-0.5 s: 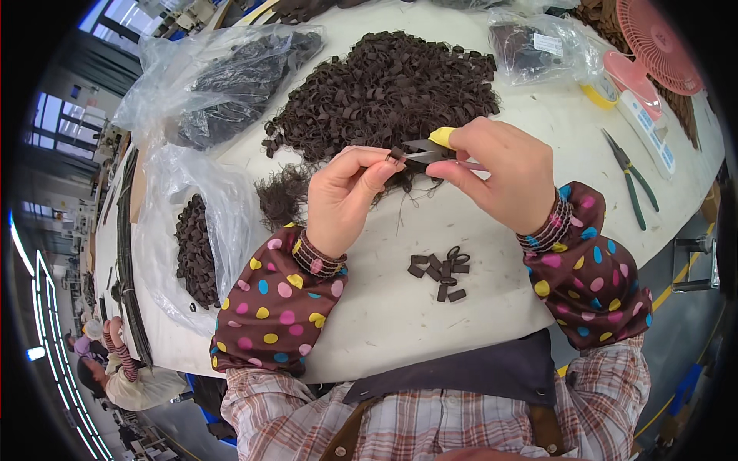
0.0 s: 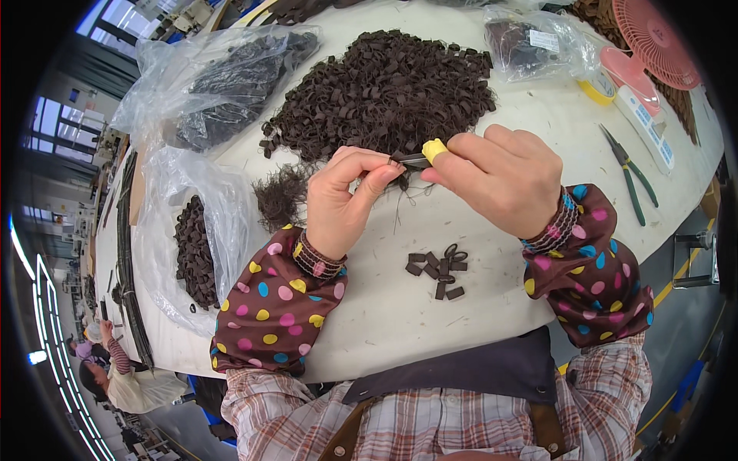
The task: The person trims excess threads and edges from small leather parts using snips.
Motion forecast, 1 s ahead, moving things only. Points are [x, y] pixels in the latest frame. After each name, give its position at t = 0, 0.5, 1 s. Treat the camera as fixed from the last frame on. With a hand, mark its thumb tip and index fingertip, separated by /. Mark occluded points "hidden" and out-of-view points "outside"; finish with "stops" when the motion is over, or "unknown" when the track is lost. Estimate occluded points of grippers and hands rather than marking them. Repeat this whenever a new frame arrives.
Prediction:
small metal thread snips: [424, 160] [423, 164] [421, 145]
small dark brown leather loop: [395, 160] [399, 168] [406, 178]
left hand: [392, 171]/[392, 168] [397, 179]/[395, 174] [398, 190]/[404, 186]
right hand: [439, 177]/[454, 162] [440, 177]/[449, 162] [417, 161]/[409, 138]

